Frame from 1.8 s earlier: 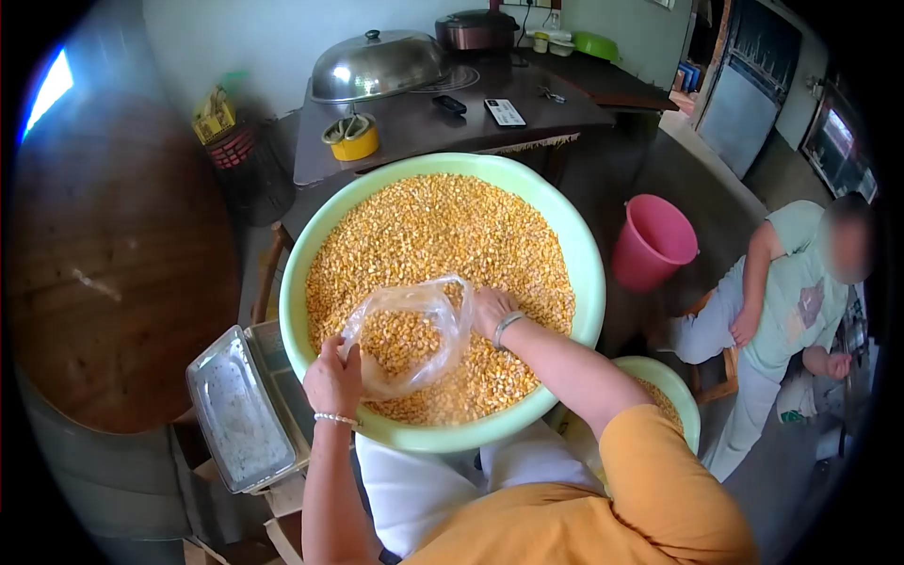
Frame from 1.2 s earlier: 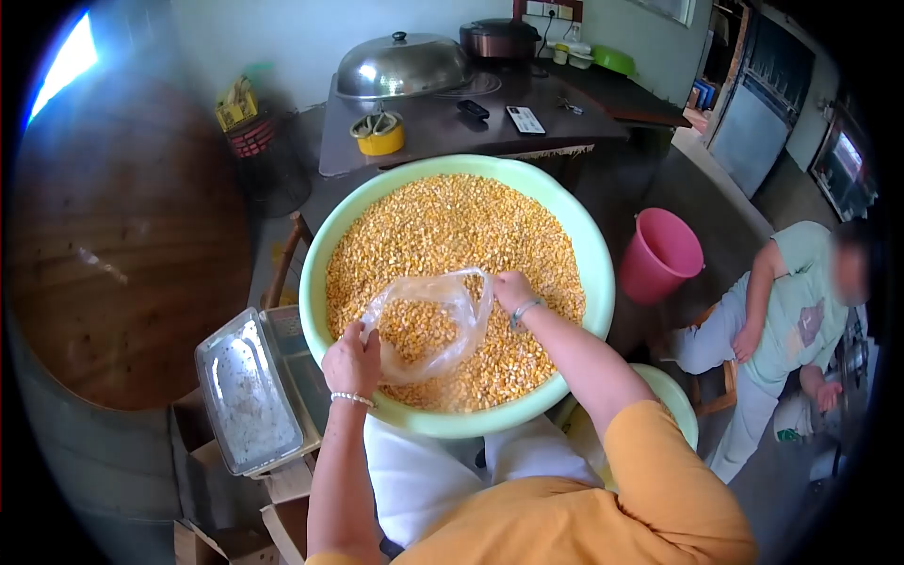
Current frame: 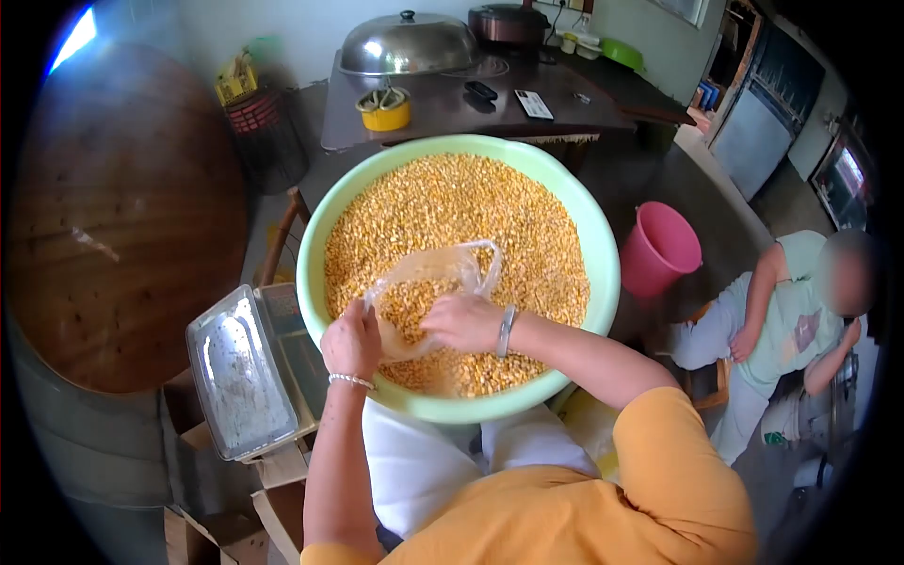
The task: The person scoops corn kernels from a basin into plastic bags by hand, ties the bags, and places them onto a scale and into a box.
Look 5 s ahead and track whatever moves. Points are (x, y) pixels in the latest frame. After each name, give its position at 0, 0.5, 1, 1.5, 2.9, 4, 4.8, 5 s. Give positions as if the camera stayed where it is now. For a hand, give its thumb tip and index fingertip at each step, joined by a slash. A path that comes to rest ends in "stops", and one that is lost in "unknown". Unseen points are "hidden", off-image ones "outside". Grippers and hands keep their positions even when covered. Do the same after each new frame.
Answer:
left hand: (371, 313)/(363, 318) (377, 313)/(366, 308) (375, 314)/(366, 309) (374, 314)/(365, 310) (378, 323)/(359, 303) (375, 325)/(356, 294) (368, 325)/(357, 303) (367, 319)/(357, 296)
right hand: (433, 334)/(427, 332) (506, 230)/(501, 223) (488, 291)/(492, 293) (487, 294)/(484, 299) (398, 319)/(410, 317) (472, 298)/(481, 303) (498, 235)/(495, 250) (405, 293)/(417, 303)

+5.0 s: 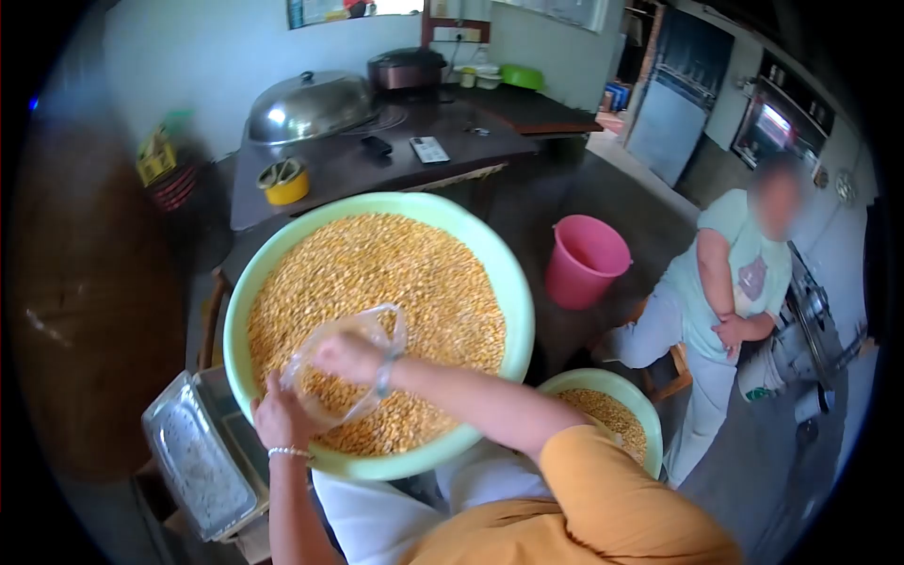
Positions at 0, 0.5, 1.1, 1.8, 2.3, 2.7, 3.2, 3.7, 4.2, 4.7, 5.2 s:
right hand: (315, 365)/(329, 373) (314, 394)/(301, 390) (359, 420)/(347, 419) (408, 343)/(414, 340) (401, 352)/(407, 352) (401, 352)/(407, 353) (399, 346)/(409, 348) (398, 283)/(411, 302) (326, 356)/(336, 357) (372, 308)/(360, 310) (384, 357)/(393, 352)

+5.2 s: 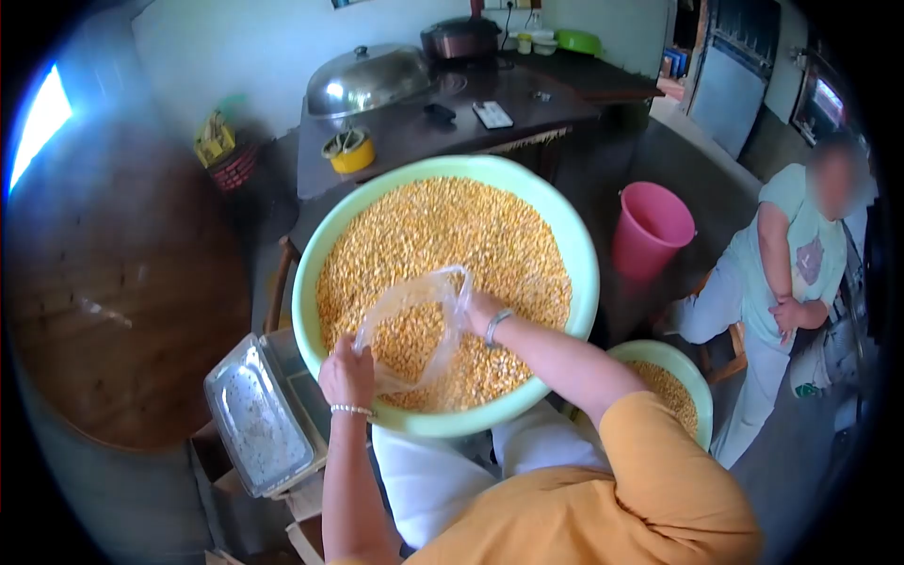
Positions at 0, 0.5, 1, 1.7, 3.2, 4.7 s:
right hand: (451, 316)/(460, 311) (447, 310)/(461, 317) (452, 311)/(462, 314) (461, 331)/(470, 334) (384, 304)/(391, 310) (448, 307)/(459, 311)

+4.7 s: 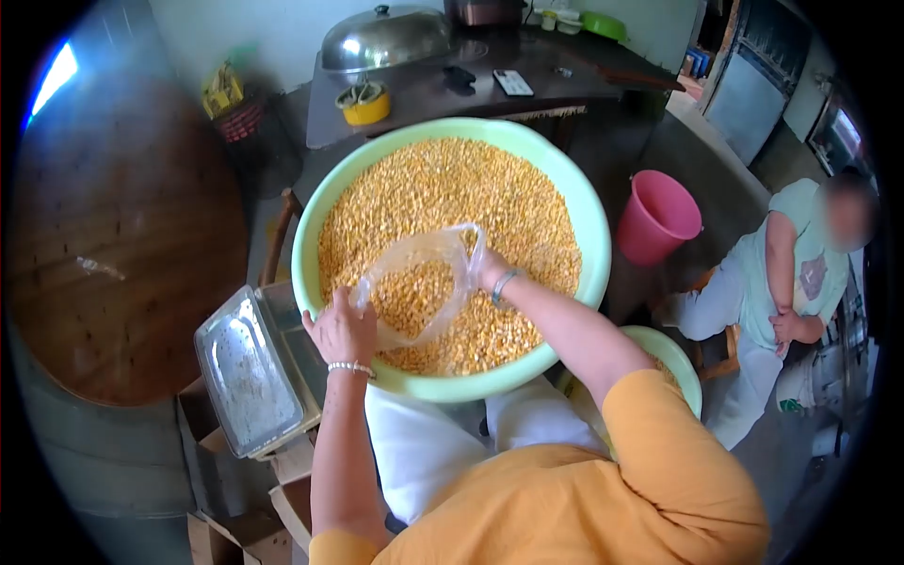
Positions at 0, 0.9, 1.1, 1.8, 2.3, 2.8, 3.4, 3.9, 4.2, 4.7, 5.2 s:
right hand: (455, 268)/(465, 274) (365, 285)/(371, 294) (375, 279)/(372, 281) (462, 279)/(466, 282) (464, 281)/(464, 284) (467, 257)/(471, 262) (375, 248)/(393, 262) (412, 254)/(404, 254) (497, 240)/(494, 238) (459, 273)/(465, 275) (483, 196)/(478, 210)

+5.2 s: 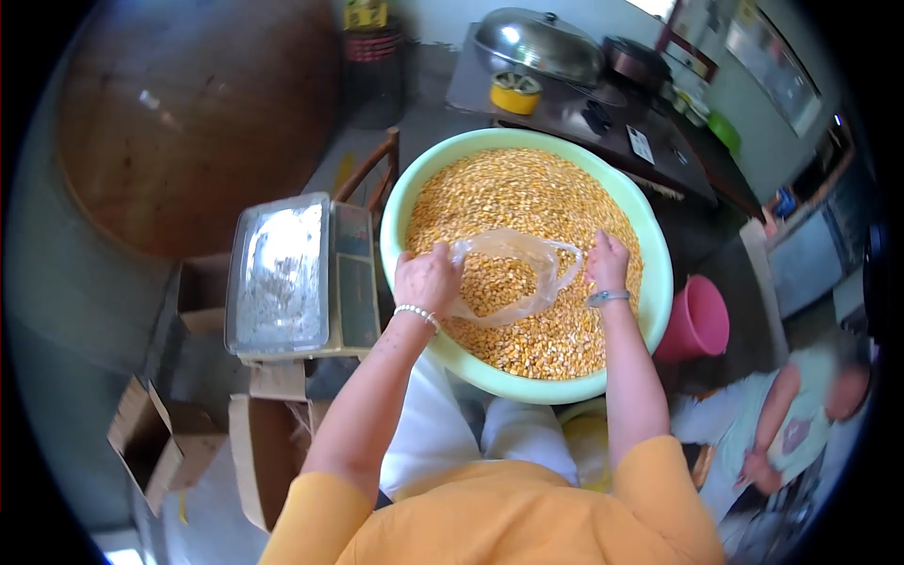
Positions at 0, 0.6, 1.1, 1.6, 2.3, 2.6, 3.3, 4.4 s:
clear plastic bag of corn kernels: (503, 278) (494, 277) (509, 276) (551, 303) (532, 321) (528, 284) (517, 275) (496, 280)
left hand: (459, 259)/(447, 260) (454, 269)/(442, 257) (443, 265)/(448, 257) (456, 234)/(457, 223) (478, 245)/(478, 250) (469, 229)/(473, 233) (472, 264)/(464, 267) (447, 247)/(461, 263)
right hand: (599, 230)/(588, 239) (525, 229)/(526, 219) (572, 246)/(569, 266) (656, 246)/(648, 263) (558, 299)/(557, 266) (572, 247)/(565, 228) (582, 279)/(590, 276) (493, 227)/(495, 240)

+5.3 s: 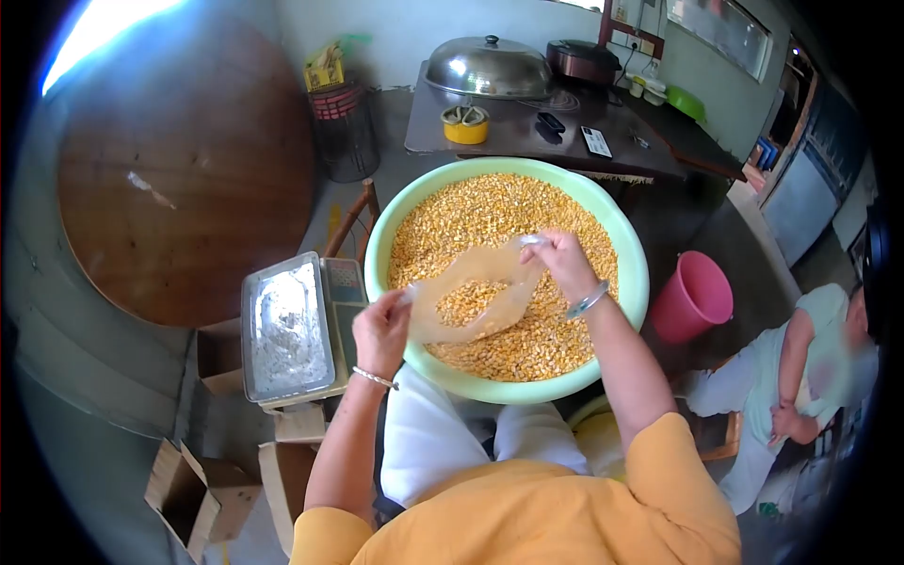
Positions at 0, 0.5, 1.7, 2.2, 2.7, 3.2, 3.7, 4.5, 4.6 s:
clear plastic bag of corn kernels: (472, 294) (445, 287) (255, 318) (279, 303) (287, 300) (282, 311) (293, 317) stops
left hand: (406, 307)/(402, 296) (359, 251)/(372, 260) (243, 321)/(244, 308) (275, 316)/(269, 306) (295, 308)/(301, 295) (294, 343)/(301, 333) (362, 319)/(364, 307) (473, 301)/(464, 311) (472, 286)/(467, 301)
right hand: (530, 243)/(523, 254) (526, 197)/(514, 205) (275, 304)/(261, 306) (316, 277)/(302, 272) (325, 286)/(309, 277) (320, 280)/(308, 282) (480, 253)/(476, 247) (505, 279)/(500, 280) (505, 278)/(500, 278)

